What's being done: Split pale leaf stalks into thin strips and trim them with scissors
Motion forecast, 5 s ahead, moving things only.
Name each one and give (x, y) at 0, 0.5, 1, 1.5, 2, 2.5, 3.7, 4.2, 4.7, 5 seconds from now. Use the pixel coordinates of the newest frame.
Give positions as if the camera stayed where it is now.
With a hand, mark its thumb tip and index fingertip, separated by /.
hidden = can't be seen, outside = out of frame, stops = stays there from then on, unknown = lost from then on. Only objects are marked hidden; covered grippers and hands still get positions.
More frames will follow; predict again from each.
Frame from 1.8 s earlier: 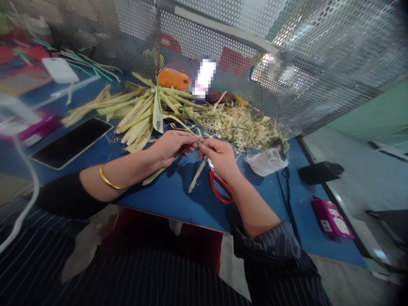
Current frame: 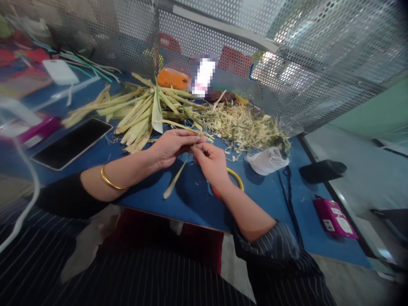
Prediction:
pale split leaf strip: (193, 148) (194, 146) (194, 141) (199, 151) (200, 152) (202, 149) (196, 137) (202, 145) (205, 143) (201, 138)
left hand: (203, 139)/(203, 137) (202, 138)/(200, 138) (200, 135)/(196, 139) (206, 153)/(199, 157) (205, 161)/(204, 164) (206, 147)/(202, 156) (197, 131)/(193, 136) (205, 147)/(203, 150) (205, 149)/(204, 150) (201, 137)/(197, 145)
right hand: (192, 148)/(194, 157) (194, 151)/(197, 161) (199, 144)/(201, 152) (203, 140)/(204, 146) (198, 144)/(200, 150) (209, 135)/(206, 138) (205, 137)/(202, 145) (207, 137)/(210, 142) (207, 137)/(208, 144) (204, 138)/(204, 141)

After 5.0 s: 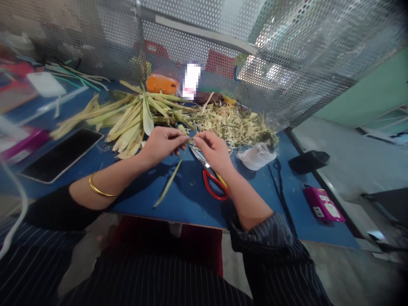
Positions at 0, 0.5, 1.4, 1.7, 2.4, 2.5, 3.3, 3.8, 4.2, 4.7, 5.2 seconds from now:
pale split leaf strip: (191, 139) (188, 136) (187, 138) (187, 144) (180, 151) (179, 148) (185, 145) (188, 145) (188, 143) (181, 138) (185, 145)
left hand: (190, 139)/(187, 147) (188, 133)/(189, 134) (188, 130)/(189, 137) (193, 143)/(190, 149) (188, 151)/(184, 153) (187, 146)/(183, 147) (191, 140)/(192, 142) (192, 143)/(194, 143) (194, 145)/(194, 141) (187, 138)/(186, 137) (189, 145)/(190, 142)
right hand: (194, 139)/(194, 143) (199, 137)/(197, 137) (196, 140)/(194, 140) (197, 139)/(195, 145) (180, 162)/(179, 164) (179, 165)/(178, 166) (195, 144)/(194, 145) (197, 139)/(199, 143) (198, 139)/(200, 142) (186, 155)/(177, 147) (190, 148)/(185, 147)

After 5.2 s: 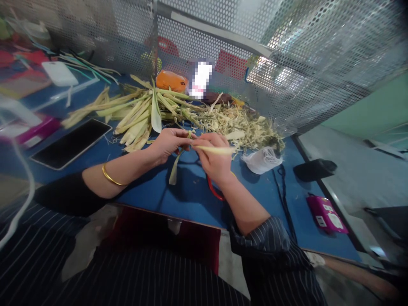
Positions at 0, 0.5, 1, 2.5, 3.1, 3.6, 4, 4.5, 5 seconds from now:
pale split leaf strip: (192, 143) (199, 143) (192, 139) (192, 134) (191, 134) (192, 134) (194, 138) (194, 138) (199, 147)
left hand: (196, 143)/(197, 140) (203, 152)/(201, 150) (197, 136)/(195, 137) (194, 135)/(189, 134) (195, 137)/(192, 139) (195, 134)/(192, 137) (196, 138)/(193, 140) (198, 143)/(195, 144) (201, 153)/(201, 157)
right hand: (196, 146)/(192, 145) (203, 140)/(205, 148) (192, 149)/(194, 154) (208, 144)/(206, 153) (208, 144)/(206, 154) (209, 146)/(212, 154) (207, 147)/(205, 154) (205, 144)/(203, 153) (207, 138)/(205, 146)

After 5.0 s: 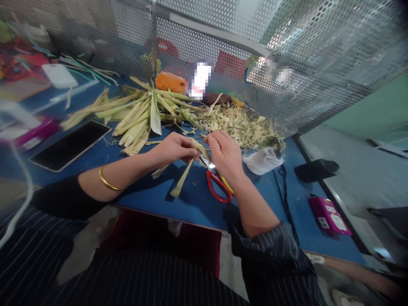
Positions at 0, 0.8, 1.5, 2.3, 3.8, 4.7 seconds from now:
pale split leaf strip: (198, 148) (203, 169) (194, 151) (182, 147) (193, 140) (197, 153)
left hand: (200, 154)/(200, 158) (206, 177)/(201, 182) (203, 146)/(200, 152) (197, 140)/(195, 145) (196, 136)/(193, 140) (204, 152)/(199, 156)
right hand: (207, 138)/(205, 147) (223, 126)/(223, 134) (227, 126)/(223, 133) (186, 155)/(182, 153) (205, 135)/(200, 147) (207, 134)/(206, 147)

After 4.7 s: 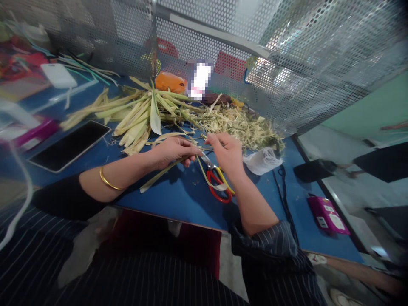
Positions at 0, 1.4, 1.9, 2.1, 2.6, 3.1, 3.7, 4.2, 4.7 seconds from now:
pale split leaf strip: (197, 153) (192, 140) (193, 142) (193, 142) (193, 138) (193, 139) (198, 150) (196, 149) (197, 155)
left hand: (204, 153)/(200, 157) (196, 137)/(197, 139) (199, 141)/(198, 140) (197, 140)/(198, 138) (193, 137)/(196, 135) (195, 133)/(194, 137) (201, 147)/(196, 154) (200, 152)/(196, 158) (199, 163)/(196, 169)
right hand: (207, 135)/(207, 148) (201, 144)/(201, 147) (193, 154)/(190, 157) (194, 157)/(191, 161) (201, 143)/(202, 139) (199, 145)/(200, 153) (202, 140)/(204, 147) (205, 138)/(204, 143) (200, 143)/(204, 151)

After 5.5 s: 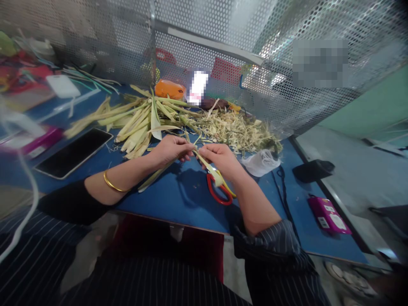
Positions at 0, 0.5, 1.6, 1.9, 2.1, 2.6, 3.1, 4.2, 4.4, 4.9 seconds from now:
pale split leaf strip: (194, 149) (194, 147) (192, 141) (188, 142) (187, 137) (197, 158) (192, 148) (195, 150) (200, 140) (194, 145)
left hand: (196, 147)/(194, 152) (196, 147)/(197, 148) (193, 138)/(195, 142) (192, 138)/(191, 140) (187, 131)/(190, 135) (204, 158)/(199, 162) (195, 147)/(198, 149) (195, 148)/(194, 149) (190, 132)/(188, 137) (198, 142)/(196, 143)
right hand: (197, 149)/(199, 158) (193, 150)/(194, 156) (195, 155)/(193, 145) (196, 157)/(188, 155) (209, 146)/(202, 132) (206, 142)/(204, 145) (211, 140)/(208, 138) (199, 150)/(198, 151) (207, 143)/(204, 147) (199, 150)/(195, 152)

